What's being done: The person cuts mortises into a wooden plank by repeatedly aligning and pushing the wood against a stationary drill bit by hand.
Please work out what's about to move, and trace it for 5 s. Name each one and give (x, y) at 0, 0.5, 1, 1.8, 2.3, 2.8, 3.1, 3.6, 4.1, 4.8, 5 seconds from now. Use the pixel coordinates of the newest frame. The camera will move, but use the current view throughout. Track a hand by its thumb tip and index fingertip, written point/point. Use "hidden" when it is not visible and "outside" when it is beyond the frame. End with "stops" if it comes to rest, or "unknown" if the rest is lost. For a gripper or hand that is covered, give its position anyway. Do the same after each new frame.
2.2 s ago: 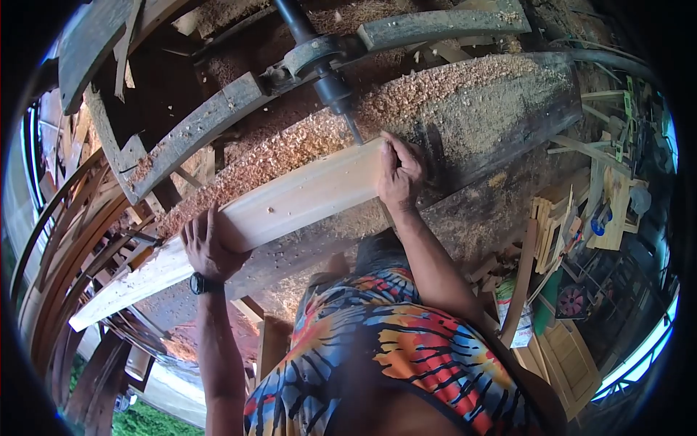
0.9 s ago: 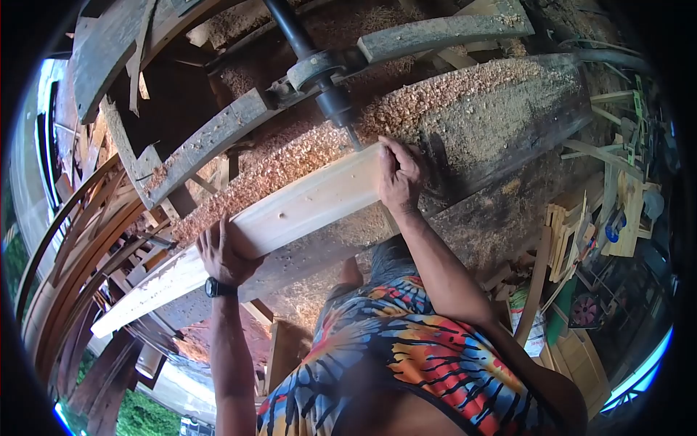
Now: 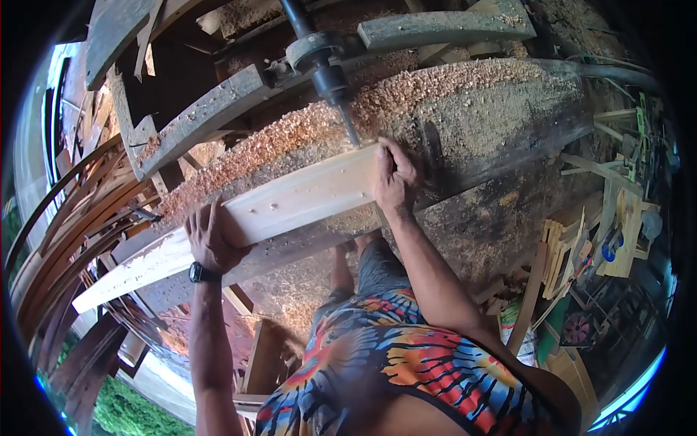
long pale wooden plank: (267, 211) (278, 220) (279, 213) (274, 210) (272, 203) (267, 193) (266, 189) (280, 219) (278, 216) stops
left hand: (248, 243)/(222, 195) (252, 251)/(233, 205) (247, 248)/(229, 203) (246, 245)/(227, 198) (245, 241)/(224, 193) (241, 231)/(218, 184) (241, 225)/(216, 180) (252, 249)/(232, 204) stops
right hand: (380, 150)/(380, 140) (394, 170)/(394, 159) (391, 162)/(391, 151) (391, 156)/(391, 143) (383, 145)/(385, 133) (377, 128)/(379, 117) (374, 122)/(376, 108) (393, 169)/(394, 155) (394, 166)/(394, 152) stops

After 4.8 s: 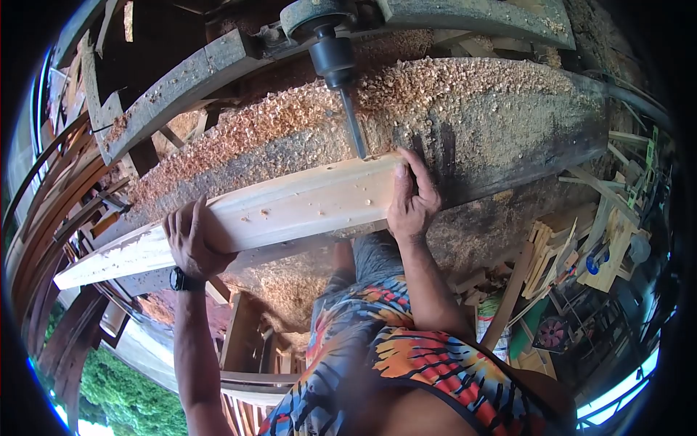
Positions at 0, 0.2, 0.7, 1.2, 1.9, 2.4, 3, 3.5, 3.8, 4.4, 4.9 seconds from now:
long pale wooden plank: (258, 214) (258, 213) (257, 212) (257, 209) (255, 190) (247, 184) (264, 217) (266, 213) (264, 212) (263, 210) (262, 196)
left hand: (230, 241)/(205, 194) (229, 241)/(205, 193) (229, 242)/(205, 192) (230, 239)/(204, 189) (225, 229)/(197, 177) (221, 223)/(190, 171) (234, 245)/(208, 198) (235, 241)/(211, 195) (233, 240)/(209, 193) (232, 240)/(208, 191) (230, 235)/(203, 183)
right hand: (402, 167)/(403, 150) (403, 166)/(403, 149) (405, 163)/(404, 148) (402, 158)/(404, 142) (394, 134)/(400, 118) (389, 116)/(393, 100) (405, 170)/(407, 153) (407, 167)/(410, 149) (406, 166)/(409, 148) (408, 161)/(410, 144) (406, 144)/(408, 130)

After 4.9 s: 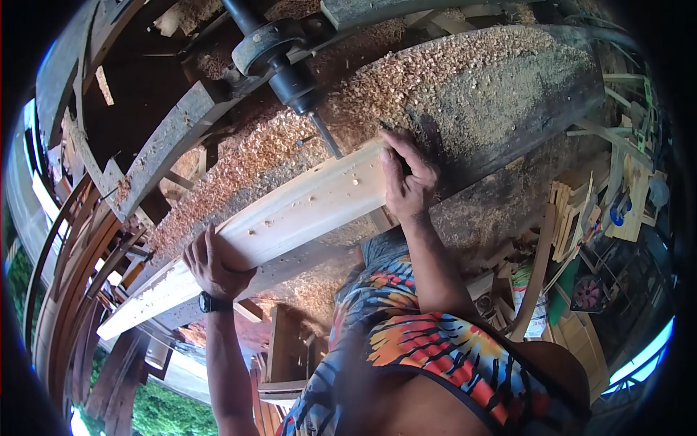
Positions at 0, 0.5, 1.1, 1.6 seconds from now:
long pale wooden plank: (265, 226) (259, 211) (267, 229) (276, 235)
right hand: (386, 148)/(385, 133) (371, 127)/(372, 111) (386, 151)/(385, 135) (400, 165)/(398, 146)

